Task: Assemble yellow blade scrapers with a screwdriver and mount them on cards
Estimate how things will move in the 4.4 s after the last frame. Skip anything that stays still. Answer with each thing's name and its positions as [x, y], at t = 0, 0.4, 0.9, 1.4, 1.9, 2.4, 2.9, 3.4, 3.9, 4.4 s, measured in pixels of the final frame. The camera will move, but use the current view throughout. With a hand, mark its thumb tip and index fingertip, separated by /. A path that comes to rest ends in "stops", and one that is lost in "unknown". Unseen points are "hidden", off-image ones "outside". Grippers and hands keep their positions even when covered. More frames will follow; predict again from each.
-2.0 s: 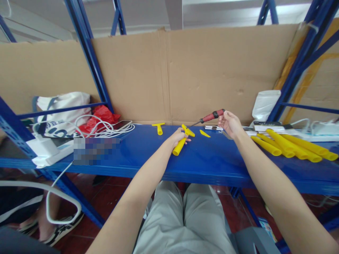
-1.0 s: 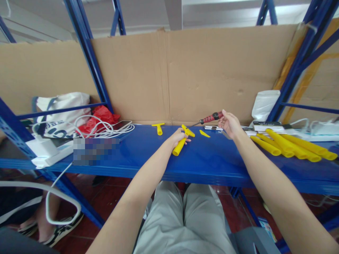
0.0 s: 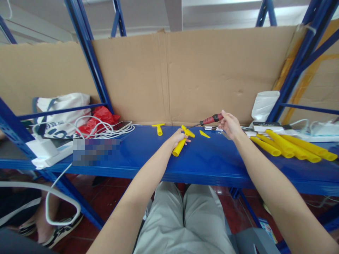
red and black screwdriver: [209, 121] [209, 119] [209, 120] [210, 121] [210, 122] [209, 119] [209, 120] [210, 121] [211, 123] [213, 130]
right hand: [221, 109]/[222, 116] [217, 113]/[219, 115] [217, 112]/[223, 117] [217, 112]/[224, 117] [217, 113]/[222, 118] [215, 112]/[220, 117] [215, 113]/[220, 117] [216, 112]/[220, 118] [222, 111]/[228, 117] [222, 118]/[225, 121]

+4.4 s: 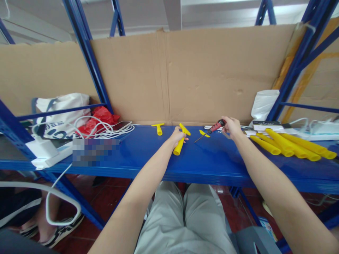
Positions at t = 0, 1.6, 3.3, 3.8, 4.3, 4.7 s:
red and black screwdriver: [213, 129] [211, 139] [206, 139] stops
yellow blade scraper: [181, 141] [184, 140] [188, 138] stops
black and white backing card: [211, 127] [211, 127] [211, 127] [212, 120] [212, 113] [214, 112]
left hand: [185, 136]/[183, 128] [187, 138]/[189, 133] [186, 132]/[185, 127] stops
right hand: [222, 117]/[224, 120] [222, 131]/[224, 129] unknown

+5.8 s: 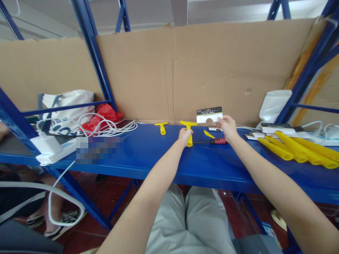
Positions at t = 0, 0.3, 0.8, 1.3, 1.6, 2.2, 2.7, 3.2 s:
yellow blade scraper: [189, 134] [186, 131] [176, 127] [197, 131] [203, 135] [214, 142] [215, 144] [210, 143]
black and white backing card: [210, 116] [204, 119] [197, 127] [197, 125] [199, 125] [201, 123] [200, 128] [194, 130]
left hand: [192, 132]/[192, 130] [186, 126]/[187, 126] [180, 125]/[180, 124] [190, 123]/[191, 121] [194, 124]/[194, 123] [189, 115]/[197, 120] [198, 128]/[196, 126] [190, 129]/[188, 126]
right hand: [218, 116]/[218, 117] [212, 119]/[213, 122] [204, 126]/[207, 127] [204, 124]/[207, 126] [206, 123]/[209, 126] [211, 123]/[213, 123] [209, 125]/[211, 125] [200, 138]/[198, 132]

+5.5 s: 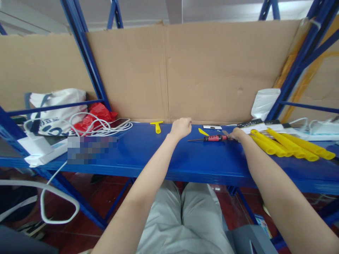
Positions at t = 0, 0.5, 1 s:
thin metal blade: [226, 134] [227, 134] [225, 124]
left hand: [188, 124]/[190, 123] [156, 131]/[151, 128] [161, 131]/[160, 127]
right hand: [226, 137]/[229, 136] [228, 136]/[230, 137] [225, 127]/[225, 130]

